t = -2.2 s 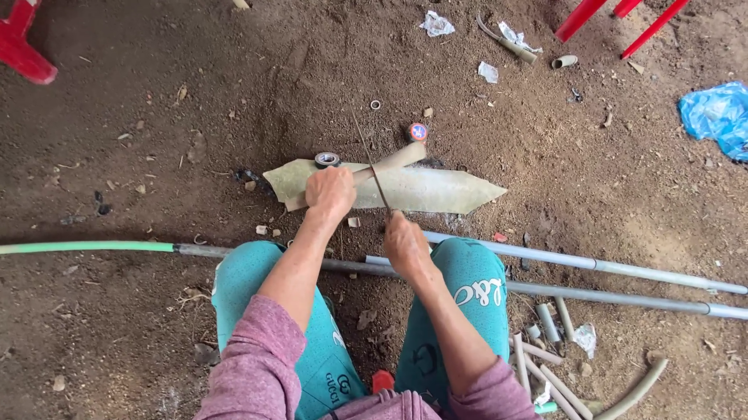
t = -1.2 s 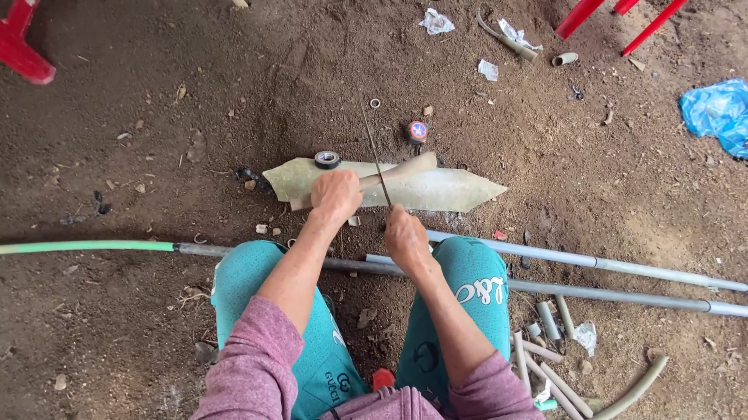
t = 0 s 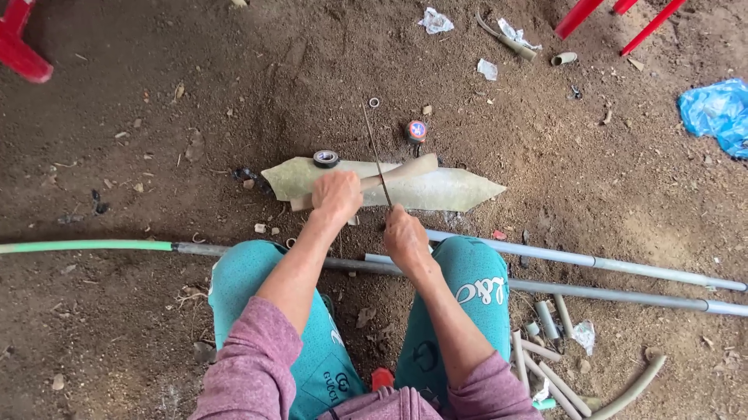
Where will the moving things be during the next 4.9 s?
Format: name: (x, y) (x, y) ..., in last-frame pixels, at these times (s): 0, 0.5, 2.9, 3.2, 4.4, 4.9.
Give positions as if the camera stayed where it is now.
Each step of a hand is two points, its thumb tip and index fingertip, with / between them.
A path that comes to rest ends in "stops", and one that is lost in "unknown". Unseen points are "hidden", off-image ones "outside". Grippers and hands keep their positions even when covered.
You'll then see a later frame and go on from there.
short beige hose piece: (366, 182) (372, 173) (425, 140) (423, 143) (381, 171) (375, 179)
thin hacksaw blade: (378, 160) (378, 142) (456, 106) (451, 105) (392, 151) (385, 154)
right hand: (392, 215)/(392, 224) (400, 202)/(396, 203) (443, 182)/(435, 174) (442, 185)/(431, 181) (405, 209)/(409, 212) (402, 213)/(401, 216)

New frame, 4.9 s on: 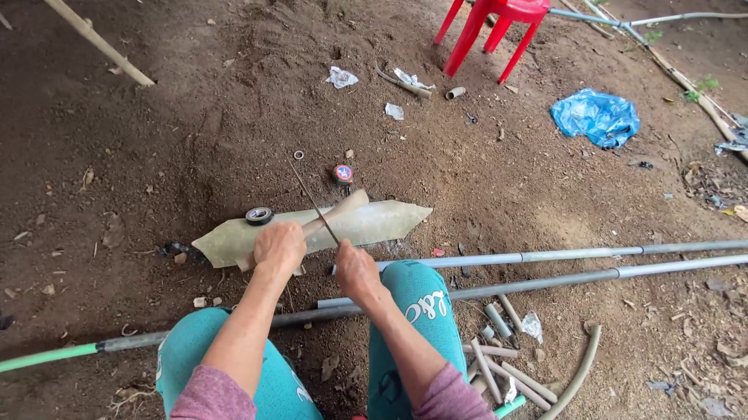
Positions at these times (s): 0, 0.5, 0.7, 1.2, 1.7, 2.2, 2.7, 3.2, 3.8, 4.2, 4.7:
short beige hose piece: (309, 229) (302, 225) (305, 229) (303, 226) (303, 219) (317, 228) (306, 225) (311, 221) (299, 225) (297, 212) (307, 224)
thin hacksaw blade: (314, 203) (310, 205) (312, 208) (310, 202) (319, 215) (322, 205) (317, 211) (318, 203) (318, 222) (313, 208) (313, 206)
left hand: (298, 239)/(294, 246) (289, 235)/(286, 240) (294, 239)/(291, 245) (292, 235)/(288, 240) (289, 233)/(286, 237) (306, 243)/(302, 245) (295, 234)/(291, 241) (297, 235)/(297, 239) (288, 240)/(286, 240) (287, 228)/(285, 231) (297, 240)/(295, 243)

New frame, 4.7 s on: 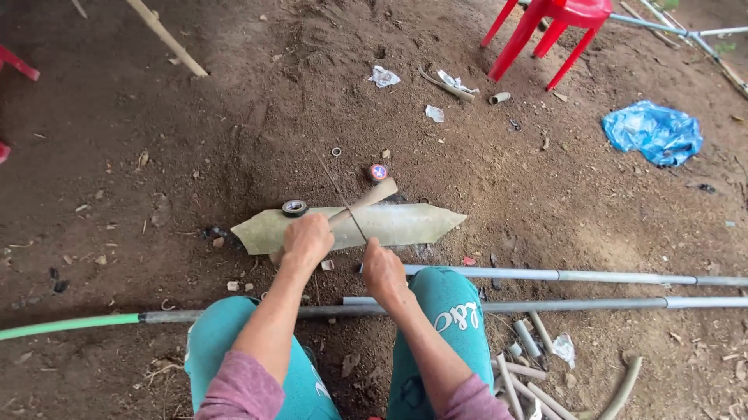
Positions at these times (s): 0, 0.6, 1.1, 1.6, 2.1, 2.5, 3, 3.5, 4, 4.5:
right hand: (370, 254)/(371, 253) (375, 269)/(375, 267) (371, 255)/(372, 256) (370, 259)/(369, 259) (375, 265)/(374, 262) (379, 261)/(377, 256) (374, 252)/(373, 253) (377, 268)/(378, 270) (374, 250)/(377, 254) (375, 257)/(375, 260)

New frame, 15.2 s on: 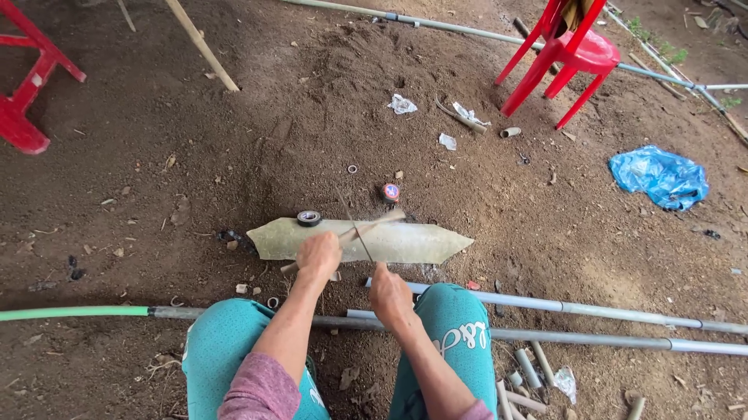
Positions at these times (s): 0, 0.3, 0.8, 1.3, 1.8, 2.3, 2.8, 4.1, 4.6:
short beige hose piece: (345, 238) (350, 244) (352, 236) (341, 234) (347, 229) (336, 208) (339, 205) (328, 212) (320, 210)
thin hacksaw blade: (355, 228) (360, 228) (359, 219) (353, 224) (357, 207) (348, 198) (349, 199) (341, 210) (336, 211)
left hand: (337, 250)/(333, 251) (338, 248)/(337, 254) (341, 244)/(337, 248) (334, 246)/(329, 247) (333, 238)/(330, 246) (321, 214)/(322, 224) (329, 221)/(326, 223) (322, 227)/(317, 229) (312, 227)/(307, 227)
right hand: (377, 280)/(378, 278) (378, 277)/(378, 276) (379, 271)/(382, 272) (377, 279)/(377, 280) (376, 267)/(377, 267) (373, 257)/(372, 261) (376, 246)/(376, 256) (374, 259)/(370, 265) (372, 266)/(369, 269)

